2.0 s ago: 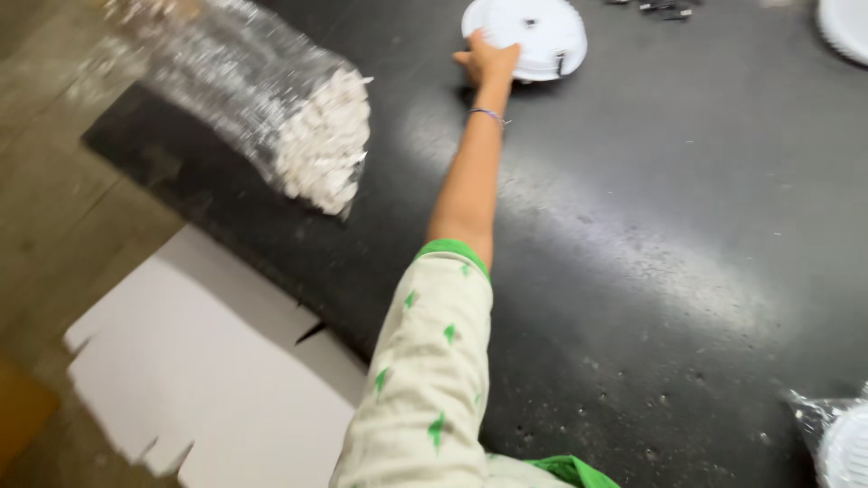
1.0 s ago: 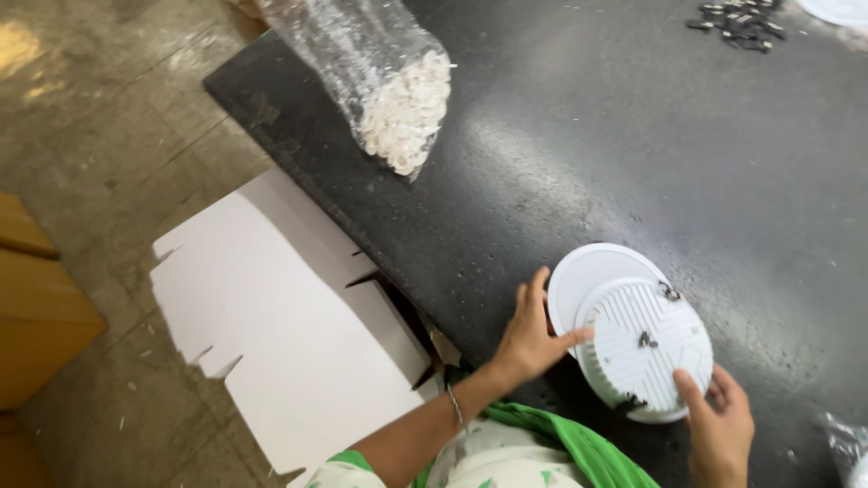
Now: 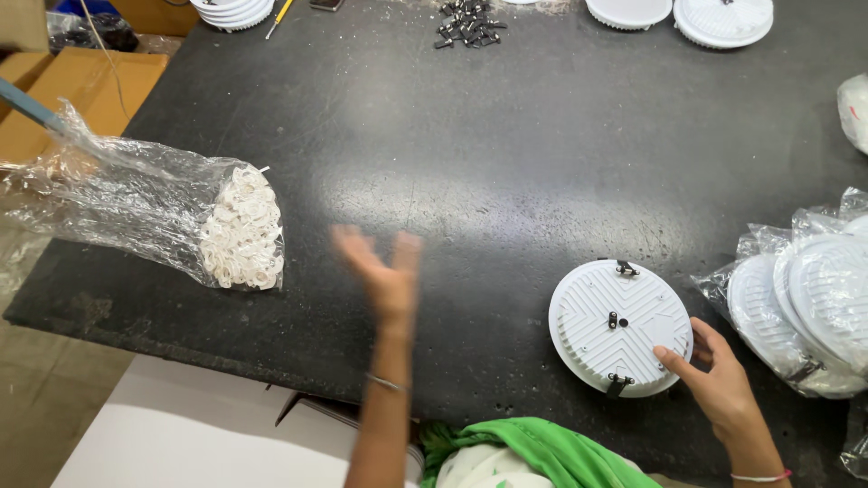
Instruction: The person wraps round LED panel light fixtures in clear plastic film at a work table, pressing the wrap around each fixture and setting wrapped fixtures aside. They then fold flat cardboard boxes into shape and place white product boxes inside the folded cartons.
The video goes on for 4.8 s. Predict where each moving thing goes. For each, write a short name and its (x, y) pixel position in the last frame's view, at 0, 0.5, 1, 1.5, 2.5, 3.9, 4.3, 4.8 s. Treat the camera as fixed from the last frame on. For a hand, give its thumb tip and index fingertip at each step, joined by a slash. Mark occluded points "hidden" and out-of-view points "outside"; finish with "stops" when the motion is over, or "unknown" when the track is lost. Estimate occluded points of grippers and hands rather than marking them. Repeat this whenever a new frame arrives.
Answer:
clear bag of small white parts: (217, 221) (226, 215) (428, 174) (475, 187) (481, 188) (446, 260) (607, 176) (509, 285)
left hand: (410, 245)/(341, 238) (198, 208)/(185, 200) (386, 125)/(400, 121) (452, 186)/(419, 160) (451, 191)/(454, 198) (474, 241)/(477, 232) (558, 160)/(545, 193) (511, 268)/(508, 263)
right hand: (660, 352)/(684, 323) (671, 338)/(712, 309) (683, 330)/(713, 298) (669, 324)/(688, 292) (623, 311)/(620, 274) (648, 194)/(635, 190) (516, 264)/(512, 279) (530, 242)/(532, 239)

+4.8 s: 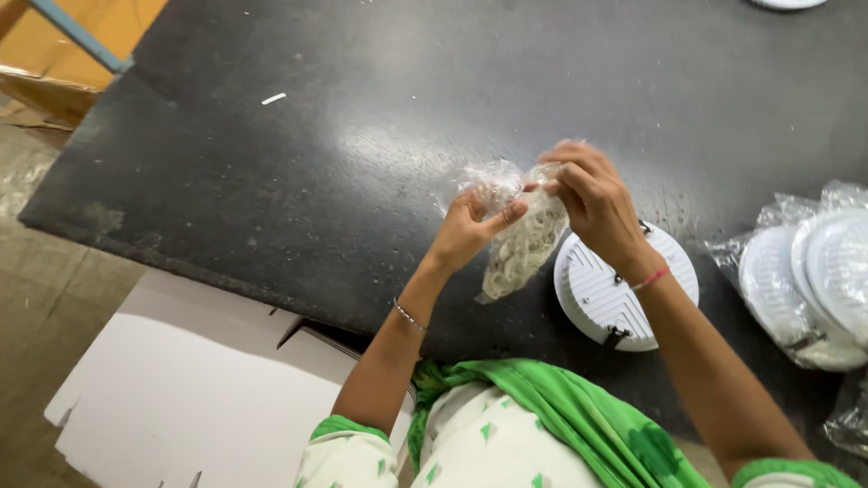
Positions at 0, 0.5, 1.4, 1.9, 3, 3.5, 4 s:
clear bag of small white parts: (519, 230) (542, 289) (504, 262) (543, 289) outside hidden hidden
left hand: (523, 212)/(520, 208) (543, 297)/(549, 278) (521, 253)/(505, 231) (558, 294)/(572, 258) (299, 17)/outside (462, 171)/(475, 131) (521, 271)/(525, 253)
right hand: (547, 186)/(549, 183) (564, 214)/(533, 204) (512, 219)/(508, 213) (588, 182)/(583, 196) (600, 244)/(599, 234) (586, 311)/(583, 300) (708, 375)/(710, 369)

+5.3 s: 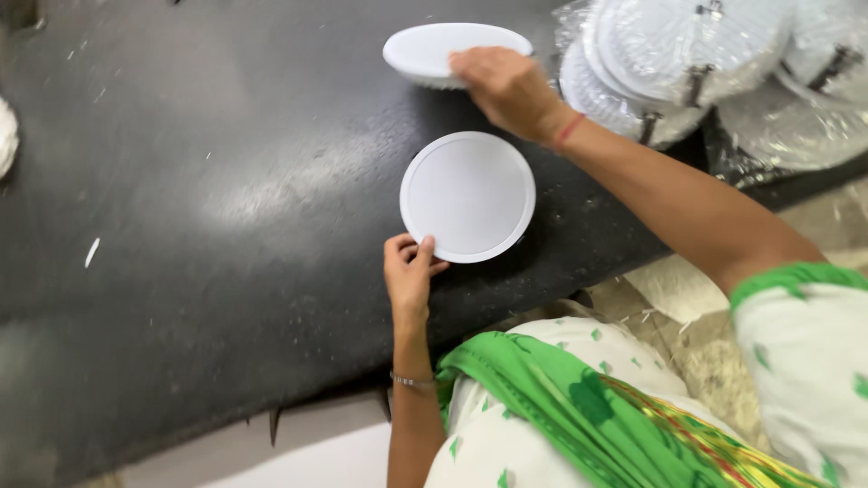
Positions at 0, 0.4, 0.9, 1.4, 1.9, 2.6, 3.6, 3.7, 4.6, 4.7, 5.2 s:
round white LED panel light: (456, 54) (468, 58) (479, 58) stops
white woven sack: (685, 282) (685, 282) (832, 229) (808, 246) (789, 310) (839, 259) (790, 237) stops
clear plastic wrapping bag: hidden hidden hidden hidden hidden hidden outside outside outside (836, 109) (367, 135)
left hand: (428, 239)/(418, 238) (399, 233)/(377, 216) (770, 270)/(776, 250) (790, 243)/(793, 218) (744, 267)/(768, 232) (818, 263)/(841, 198) outside outside (785, 79)/(748, 106) (695, 77)/(654, 122) (378, 146)/(360, 174)
right hand: (472, 81)/(455, 62) (517, 132)/(511, 102) (856, 218)/outside (749, 294)/(743, 297) (784, 317)/(775, 322) (845, 248)/(858, 237) outside outside outside outside (386, 185)/(368, 163)

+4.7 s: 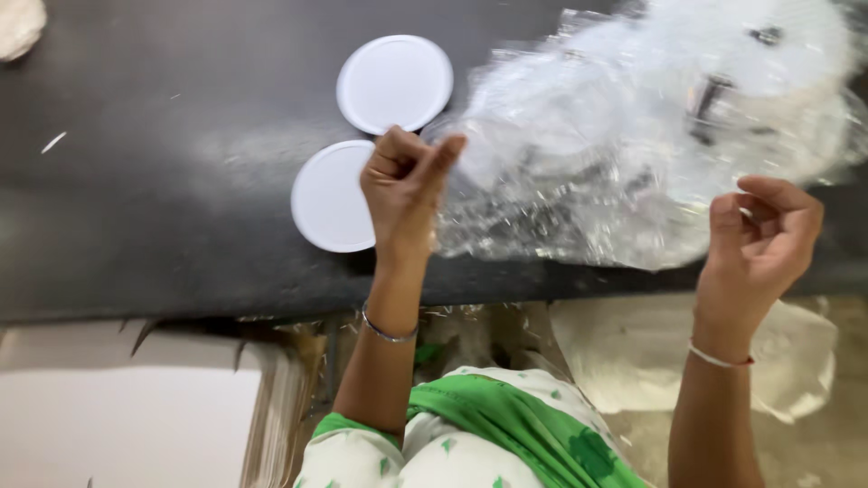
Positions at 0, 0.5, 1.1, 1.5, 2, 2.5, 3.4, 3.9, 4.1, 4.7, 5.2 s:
clear plastic wrapping bag: (563, 203) outside outside outside (59, 194) (164, 214) (119, 227) (118, 224) (111, 217) (134, 222) (166, 215)
left hand: (453, 139)/(425, 167) (212, 114)/(200, 133) (159, 142)/(166, 154) (203, 163)/(206, 156) (305, 197)/(307, 192) (218, 232)/(204, 236) (112, 253)/(90, 253) (171, 160)/(143, 152) (197, 198)/(174, 186) (228, 224)/(201, 201) (225, 226)/(198, 203)
right hand: (722, 193)/(759, 183) (208, 146)/(209, 127) (270, 127)/(271, 113) (230, 165)/(215, 152) (236, 203)/(203, 182) (264, 242)/(228, 214) (301, 251)/(268, 211) (314, 253)/(256, 266) (315, 252)/(260, 263) (284, 182)/(279, 183) (235, 265)/(249, 256)

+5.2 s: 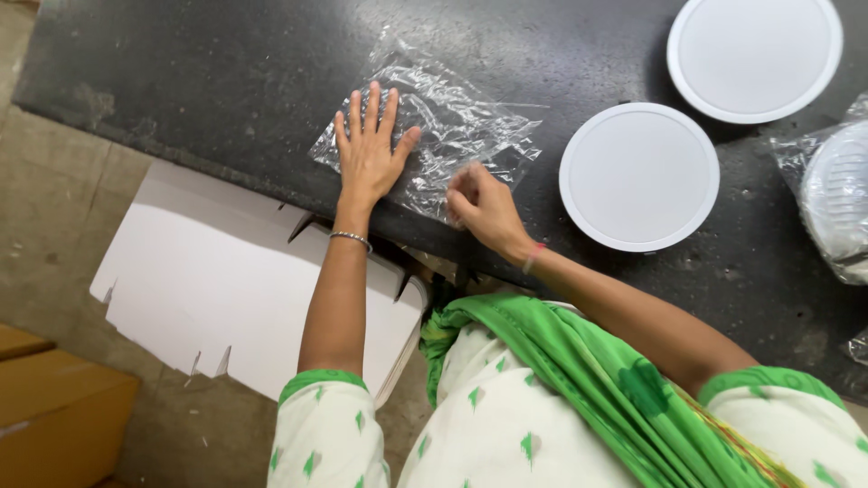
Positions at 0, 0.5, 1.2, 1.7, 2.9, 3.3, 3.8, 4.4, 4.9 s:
round white LED panel light: (639, 176) (636, 178) (603, 194) (594, 202) (605, 141) (629, 259) (636, 269) (635, 276) (626, 275)
clear plastic wrapping bag: (431, 129) (470, 133) (470, 133) (544, 124) (664, 152) (699, 231) (694, 253) (680, 260) (652, 268)
left hand: (417, 133)/(392, 92) (511, 197)/(464, 120) (535, 147)/(522, 116) (621, 191)/(620, 147) (608, 188)/(638, 188) (619, 169)/(628, 176) (660, 193)/(660, 172) (698, 238)/(713, 210) (652, 207)/(666, 209)
right hand: (441, 196)/(451, 188) (613, 258)/(626, 208) (694, 199)/(674, 198) (667, 230)/(646, 224) (726, 193)/(706, 182) (709, 198)/(668, 184) (665, 231)/(651, 218) (663, 207)/(637, 209) (654, 207)/(630, 214)

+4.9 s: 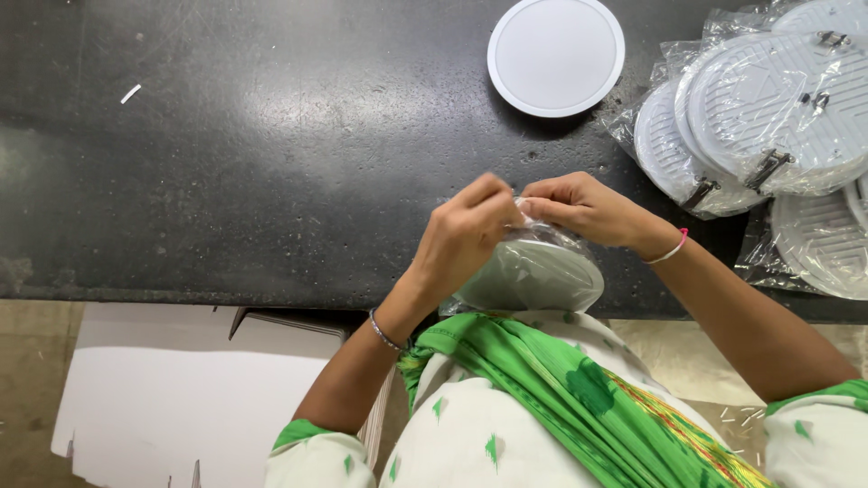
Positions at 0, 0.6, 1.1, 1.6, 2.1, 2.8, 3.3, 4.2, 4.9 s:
round white LED panel light: (525, 274) (518, 277) (749, 111) (808, 58) stops
white woven sack: hidden (836, 367) (836, 367) (836, 367) (836, 367) (804, 364) (739, 395) (772, 433) outside
clear plastic wrapping bag: (526, 264) (518, 272) (751, 104) (805, 54) stops
left hand: (510, 212)/(518, 211) (493, 233)/(498, 198) (532, 183)/(515, 136) (584, 204)/(592, 169) (649, 277)/(657, 273) (790, 392)/(800, 364) (720, 346)/(743, 335) (735, 389)/(769, 380) (789, 424)/(827, 411)
right hand: (529, 207)/(517, 218) (525, 250)/(517, 224) (843, 178)/(845, 157) (849, 208)/(835, 200) (841, 356)/(856, 359) (732, 400)/(733, 385) (711, 454)/(716, 440) (728, 453)/(741, 444) (774, 444)/(824, 432)

